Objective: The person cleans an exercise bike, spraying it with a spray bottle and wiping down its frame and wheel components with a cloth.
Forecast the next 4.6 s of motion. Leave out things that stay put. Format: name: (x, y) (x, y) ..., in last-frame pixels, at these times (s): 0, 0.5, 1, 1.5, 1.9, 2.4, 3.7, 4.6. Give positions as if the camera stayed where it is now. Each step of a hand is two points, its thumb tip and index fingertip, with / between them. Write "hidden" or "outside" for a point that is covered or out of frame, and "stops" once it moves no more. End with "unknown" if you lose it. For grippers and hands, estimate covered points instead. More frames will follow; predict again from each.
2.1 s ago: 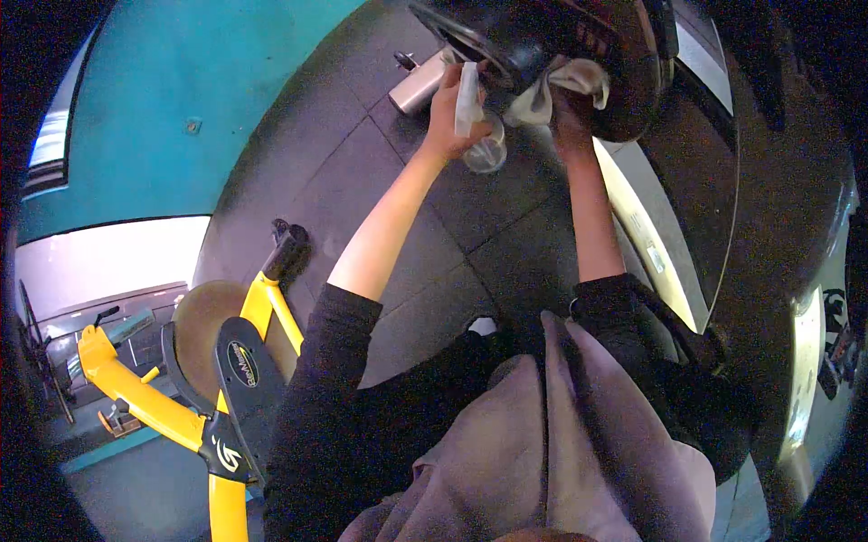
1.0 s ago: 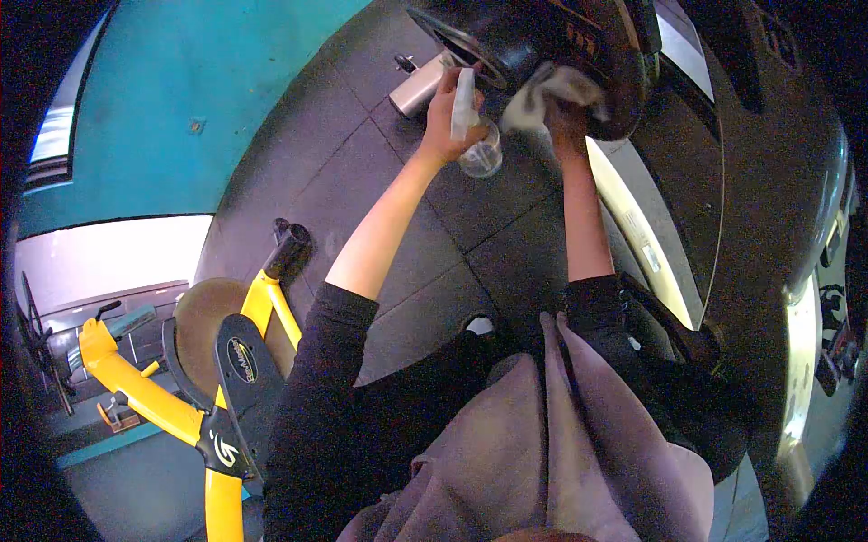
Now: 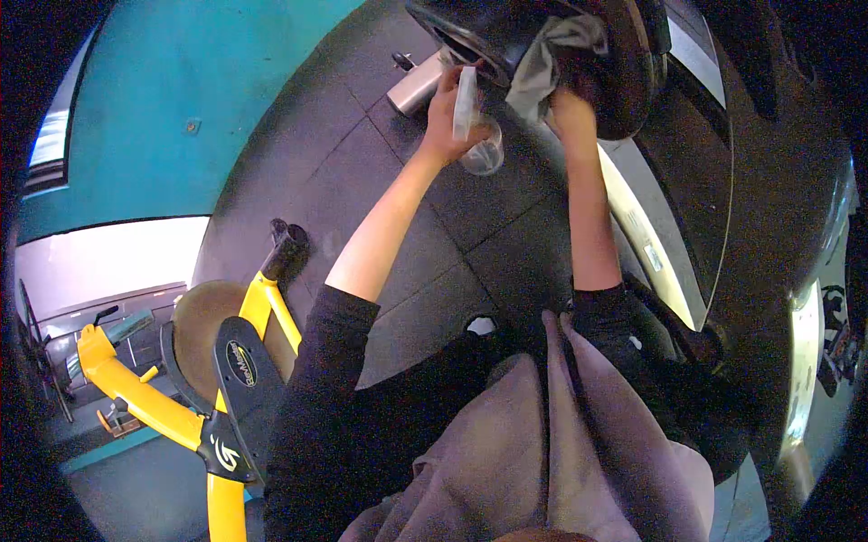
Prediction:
grey cleaning cloth: (548, 60) (547, 58) (537, 110) (559, 94) (558, 83) (557, 89) (490, 42) (489, 79)
left hand: (492, 129)/(477, 105) (492, 129)/(480, 101) (494, 133)/(477, 105) (492, 127)/(477, 101) (493, 129)/(478, 101) (492, 129)/(477, 106) (499, 129)/(489, 85) (494, 117)/(488, 87)
right hand: (533, 86)/(549, 65) (527, 80)/(543, 59) (533, 100)/(554, 65) (540, 94)/(547, 72) (545, 90)/(551, 69) (543, 87)/(551, 70) (520, 29)/outside (497, 71)/(496, 38)

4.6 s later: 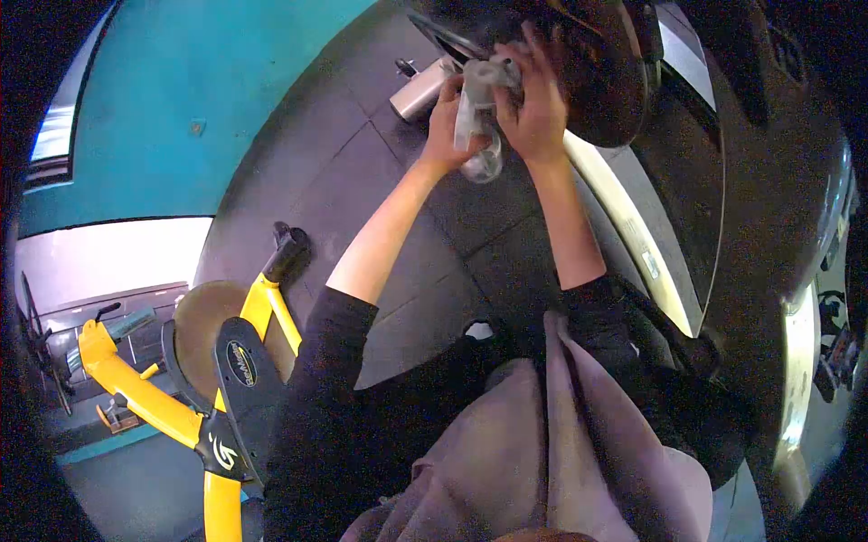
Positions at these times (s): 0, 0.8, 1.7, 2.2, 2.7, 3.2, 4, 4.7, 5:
grey cleaning cloth: (488, 89) (638, 114) (627, 117) (612, 108) (616, 102) (601, 93) (617, 118) (599, 96) (590, 89)
left hand: (494, 127)/(488, 96) (489, 144)/(475, 114) (491, 140)/(477, 114) (495, 144)/(478, 123) (492, 146)/(477, 126) (493, 146)/(479, 124) (489, 147)/(479, 121) (489, 147)/(485, 113) (493, 143)/(479, 119)
right hand: (495, 82)/(495, 50) (642, 104)/(679, 115) (642, 115)/(655, 94) (624, 87)/(648, 83) (623, 29)/(651, 38) (625, 23)/(664, 27) (637, 41)/(656, 43) (636, 30)/(658, 39) (643, 31)/(652, 46)

